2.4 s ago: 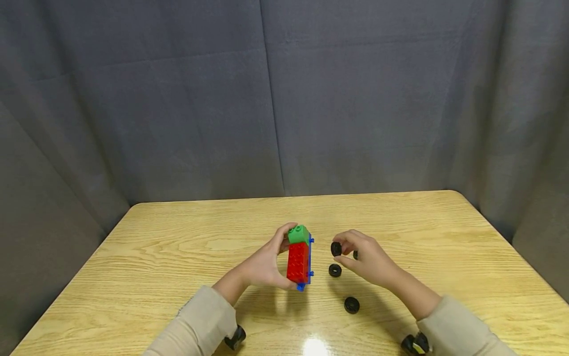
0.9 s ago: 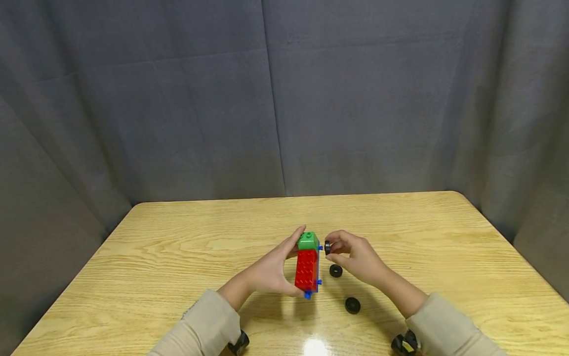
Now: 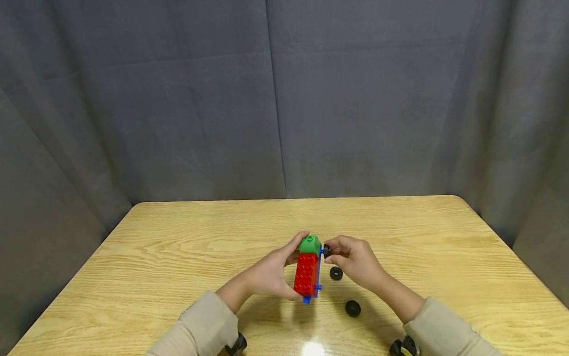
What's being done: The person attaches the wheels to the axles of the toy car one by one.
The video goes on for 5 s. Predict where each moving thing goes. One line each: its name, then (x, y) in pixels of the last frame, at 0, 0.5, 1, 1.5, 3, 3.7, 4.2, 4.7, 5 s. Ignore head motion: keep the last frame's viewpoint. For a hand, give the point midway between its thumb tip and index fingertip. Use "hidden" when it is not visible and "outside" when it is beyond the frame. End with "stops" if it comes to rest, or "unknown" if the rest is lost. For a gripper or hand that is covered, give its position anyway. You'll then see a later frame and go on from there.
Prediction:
red and green toy car: (308, 268) (307, 265) (308, 266) (309, 269) (309, 265) (306, 264) (300, 262) (296, 262) (294, 262)
black toy wheel: (326, 251) (325, 248) (326, 249) (325, 250) (323, 247) (318, 245) (313, 244) (308, 244) (305, 244)
left hand: (309, 257) (309, 258) (311, 259) (312, 261) (310, 256) (308, 255) (302, 254) (297, 254) (295, 254)
right hand: (323, 248) (321, 245) (322, 247) (322, 248) (322, 244) (332, 250) (336, 260) (339, 272) (342, 279)

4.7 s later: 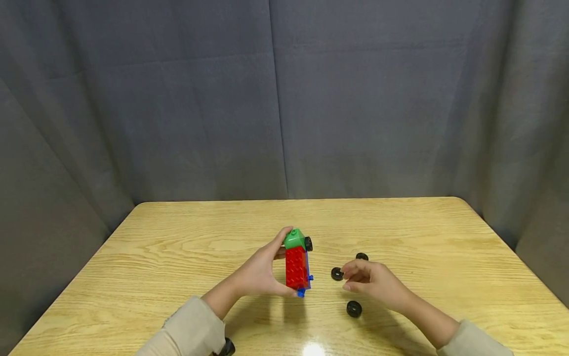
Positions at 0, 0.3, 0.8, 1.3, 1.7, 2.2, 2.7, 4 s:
black toy wheel: (354, 309) (354, 309) (354, 309) (354, 309) (354, 309) (353, 310) (353, 308) (340, 290)
right hand: (340, 272) (342, 279) (345, 291) (347, 295) (346, 298) (346, 305) (346, 306) (335, 286)

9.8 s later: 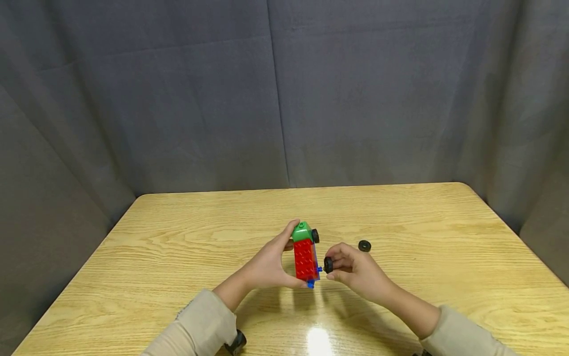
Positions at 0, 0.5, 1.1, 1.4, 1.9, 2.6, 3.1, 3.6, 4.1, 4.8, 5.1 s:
red and green toy car: (305, 254) (306, 254) (306, 256) (305, 256) (306, 252) (308, 251) (309, 252) (313, 260) (311, 266) (314, 274) (315, 278)
black toy wheel: (315, 236) (316, 236) (317, 239) (314, 238) (316, 235) (317, 232) (317, 234) (319, 240) (315, 245) (311, 251) (308, 255)
black toy wheel: (328, 265) (325, 268) (324, 272) (322, 271) (325, 267) (324, 266) (326, 267) (330, 273) (329, 278) (335, 279) (336, 280)
left hand: (306, 246) (307, 248) (306, 248) (305, 249) (308, 246) (308, 244) (309, 246) (307, 234) (301, 233) (300, 239) (301, 246)
right hand: (324, 262) (322, 264) (320, 269) (319, 268) (320, 266) (319, 265) (322, 265) (326, 270) (326, 275) (330, 276) (331, 276)

